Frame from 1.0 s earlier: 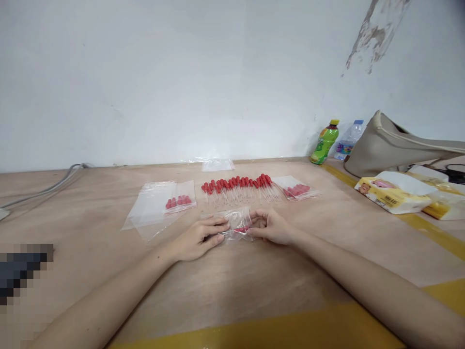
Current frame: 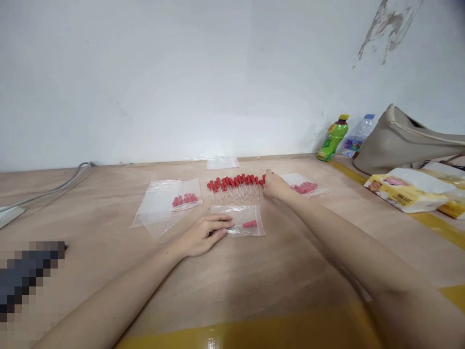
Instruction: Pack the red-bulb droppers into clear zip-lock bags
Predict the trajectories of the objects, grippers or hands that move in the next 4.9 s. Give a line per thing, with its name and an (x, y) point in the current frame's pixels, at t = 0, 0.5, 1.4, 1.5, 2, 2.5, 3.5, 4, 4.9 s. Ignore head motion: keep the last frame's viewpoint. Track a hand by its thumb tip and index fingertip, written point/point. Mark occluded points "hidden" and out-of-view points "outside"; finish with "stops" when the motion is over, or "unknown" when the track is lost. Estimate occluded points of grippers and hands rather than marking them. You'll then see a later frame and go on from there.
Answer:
red-bulb dropper: hidden (276, 200) (261, 209) (256, 213) (243, 220) stops
red-bulb dropper: hidden hidden hidden hidden hidden hidden (274, 192) (269, 202) (246, 215)
left hand: (226, 231)/(237, 225) (227, 234)/(238, 224) (229, 233)/(237, 219) (229, 233)/(238, 218) (230, 233)/(239, 220) (230, 233)/(240, 220) (227, 228)/(235, 222) (229, 232)/(236, 220) (229, 231)/(236, 216)
right hand: (267, 185)/(266, 176) (273, 196)/(283, 184) (270, 204)/(269, 201) (265, 210)/(261, 207) (254, 215)/(256, 217) (257, 210)/(256, 213) (273, 184)/(279, 180) (265, 199)/(276, 192) (256, 210)/(260, 206)

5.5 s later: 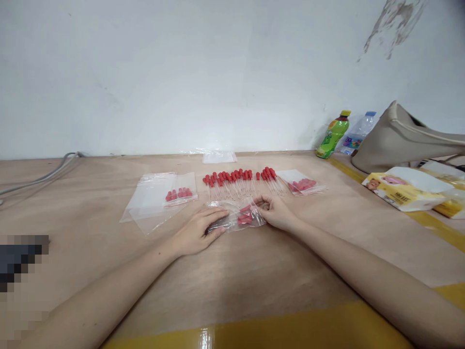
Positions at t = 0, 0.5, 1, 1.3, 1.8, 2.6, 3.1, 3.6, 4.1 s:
red-bulb dropper: hidden hidden hidden (271, 174) (271, 193) (259, 200) (242, 209) (238, 211) (238, 211)
right hand: (250, 210)/(250, 207) (258, 203)/(256, 205) (268, 178)/(268, 172) (270, 174)/(276, 160) (268, 192)/(280, 185) (262, 197)/(268, 195) (248, 207)/(246, 210) (261, 196)/(265, 201) (267, 184)/(268, 183)

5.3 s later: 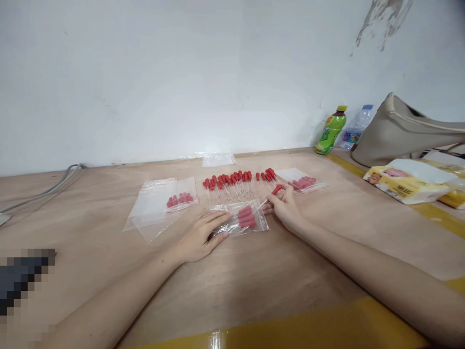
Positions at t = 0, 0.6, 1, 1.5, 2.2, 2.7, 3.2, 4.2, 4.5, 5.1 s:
clear zip-lock bag: hidden (239, 217) (239, 218) (237, 220) (237, 220) (240, 216) (297, 174) stops
clear zip-lock bag: hidden hidden hidden hidden hidden hidden hidden (145, 210) (154, 208) (157, 195)
red-bulb dropper: (270, 197) (277, 190) (267, 197) (248, 209) (236, 212) (238, 207) hidden hidden hidden hidden
red-bulb dropper: hidden hidden hidden hidden hidden hidden hidden hidden (256, 189) (265, 199)
right hand: (266, 194)/(277, 187) (274, 189)/(284, 187) (267, 195)/(274, 192) (256, 208)/(255, 205) (248, 207)/(248, 210) (251, 202)/(256, 205) (307, 169)/(312, 165) (276, 176)/(278, 175) (259, 194)/(261, 180) (259, 201)/(268, 182)

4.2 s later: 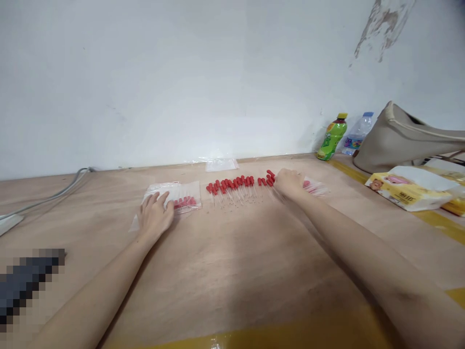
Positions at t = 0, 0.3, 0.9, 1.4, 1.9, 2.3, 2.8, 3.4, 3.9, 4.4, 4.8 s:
clear zip-lock bag: (151, 212) (159, 211) (163, 198) (212, 219) (225, 235) (224, 234) (229, 232) (231, 235) (232, 235) (235, 233) (234, 231)
red-bulb dropper: hidden (259, 194) (268, 204) (273, 204) (267, 204) (251, 217) (235, 237) stops
red-bulb dropper: hidden hidden hidden hidden hidden hidden hidden hidden hidden (272, 196) (258, 212)
left hand: (170, 202)/(167, 194) (158, 206)/(158, 210) (146, 194)/(144, 191) (199, 201)/(202, 190) (234, 252)/(241, 226) (233, 247)/(238, 218) (238, 244)/(239, 220) (226, 245)/(239, 233) (226, 245)/(238, 233) (226, 248)/(239, 229) (226, 246)/(234, 219)
right hand: (278, 181)/(280, 180) (262, 198)/(263, 185) (262, 205)/(271, 187) (268, 200)/(278, 187) (265, 199)/(273, 191) (256, 210)/(258, 207) (245, 234)/(246, 234) (276, 188)/(274, 187) (264, 186)/(268, 186) (270, 194)/(276, 177) (262, 206)/(266, 202)

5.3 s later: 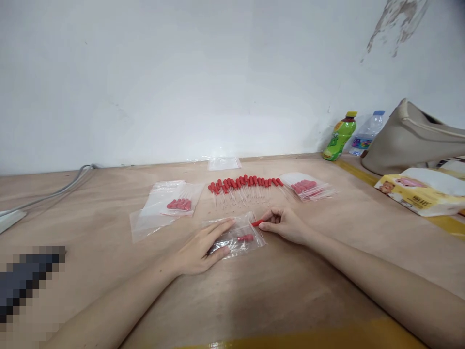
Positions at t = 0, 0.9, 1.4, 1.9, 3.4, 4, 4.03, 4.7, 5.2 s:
red-bulb dropper: (250, 226) (237, 234) (240, 237) stops
red-bulb dropper: hidden hidden hidden hidden (283, 190) (280, 196) (280, 196) (276, 203) (257, 215)
left hand: (227, 249)/(236, 221) (228, 247)/(237, 221) (229, 249)/(240, 231) (229, 250)/(243, 232) (230, 248)/(237, 222) (231, 249)/(239, 228) (231, 249)/(239, 228) (231, 249)/(239, 227) (231, 248)/(238, 222)
right hand: (258, 226)/(260, 224) (251, 229)/(248, 234) (280, 191)/(278, 190) (280, 192)/(282, 186) (257, 227)/(253, 225) (281, 188)/(279, 185) (280, 187)/(278, 185) (270, 205)/(284, 187) (263, 210)/(266, 209)

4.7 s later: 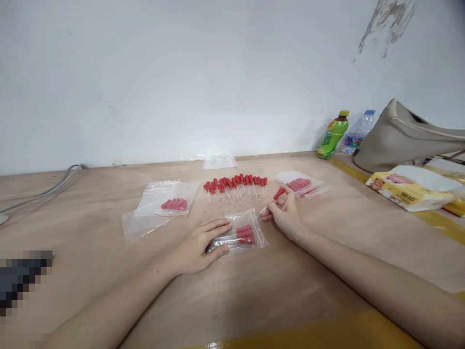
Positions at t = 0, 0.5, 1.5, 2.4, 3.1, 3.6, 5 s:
red-bulb dropper: (272, 202) (253, 213) (234, 225) stops
red-bulb dropper: hidden hidden hidden (268, 183) (261, 207) (247, 218) (232, 221)
right hand: (266, 203)/(279, 186) (259, 209)/(262, 207) (252, 218)/(250, 223) (263, 179)/(265, 177) (266, 200)/(269, 197) (255, 219)/(250, 217) (247, 221)/(241, 223)

